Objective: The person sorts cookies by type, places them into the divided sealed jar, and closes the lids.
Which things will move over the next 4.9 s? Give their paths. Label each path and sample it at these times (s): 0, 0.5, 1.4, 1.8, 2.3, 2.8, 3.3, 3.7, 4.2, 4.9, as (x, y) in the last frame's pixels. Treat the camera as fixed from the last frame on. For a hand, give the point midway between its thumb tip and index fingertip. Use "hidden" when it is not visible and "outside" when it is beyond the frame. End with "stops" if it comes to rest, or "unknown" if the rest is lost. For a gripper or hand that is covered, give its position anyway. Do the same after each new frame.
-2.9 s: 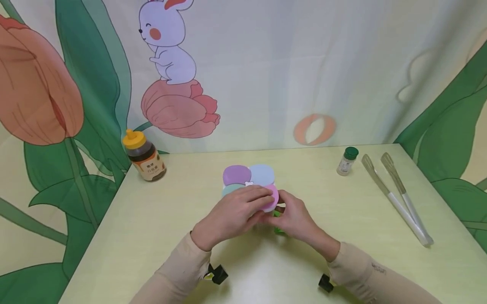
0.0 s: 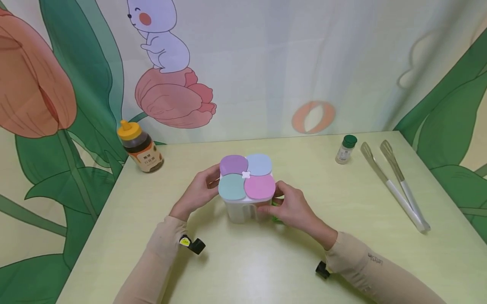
left hand: (229, 172) (229, 173) (226, 179) (226, 182) (227, 185) (230, 191) (230, 195) (231, 196) (232, 196) (220, 182)
right hand: (262, 199) (262, 198) (262, 191) (264, 186) (267, 178) (265, 173) (263, 170) (262, 169) (262, 174) (272, 189)

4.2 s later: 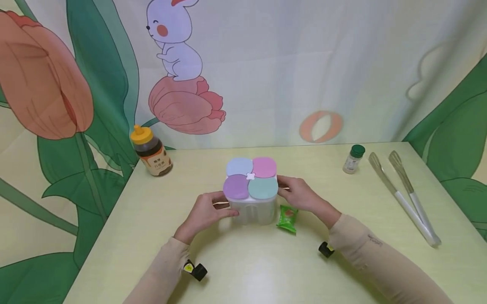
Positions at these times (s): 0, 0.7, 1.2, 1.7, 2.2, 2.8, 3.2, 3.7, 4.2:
left hand: (239, 201) (228, 187) (240, 189) (255, 192) (263, 196) stops
right hand: (270, 180) (279, 196) (282, 203) (283, 205) (282, 207) stops

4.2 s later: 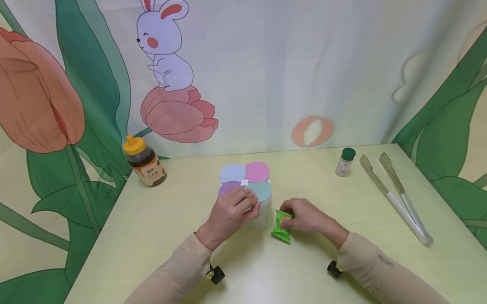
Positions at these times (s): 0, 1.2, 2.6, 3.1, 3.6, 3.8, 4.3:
green cookie packet: (282, 226) (283, 226) (288, 202) (288, 198) (287, 194) (286, 192) (280, 188)
left hand: (256, 199) (247, 191) (244, 185) stops
right hand: (277, 214) (280, 210) (288, 191) (290, 186) (289, 181) (288, 178) (285, 175)

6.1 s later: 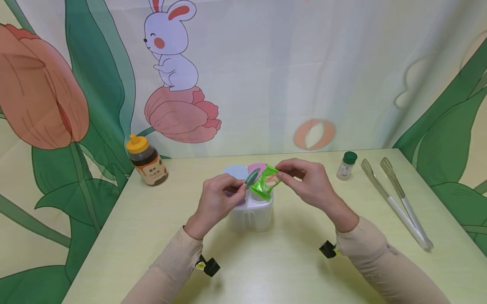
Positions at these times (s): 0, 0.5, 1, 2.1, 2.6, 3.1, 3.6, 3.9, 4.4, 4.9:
green cookie packet: (266, 182) (263, 184) (261, 188) (261, 191) (261, 192) (259, 193) (259, 194) stops
right hand: (274, 172) (272, 174) (270, 178) (267, 185) (266, 187) (265, 189) (266, 195) (265, 194) (262, 193) (260, 195)

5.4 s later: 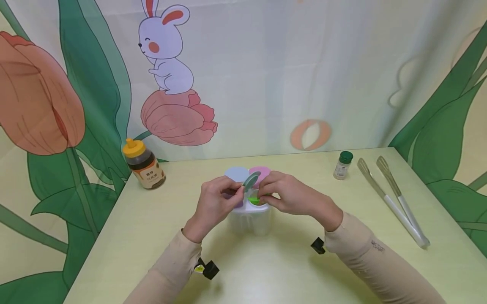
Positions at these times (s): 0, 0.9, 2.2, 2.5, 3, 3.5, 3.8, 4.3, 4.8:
green cookie packet: (256, 201) (258, 221) hidden hidden hidden hidden hidden hidden hidden
left hand: (244, 187) (246, 190) (252, 198) (253, 200) (253, 202) (253, 203) (258, 201) (263, 200) (266, 202)

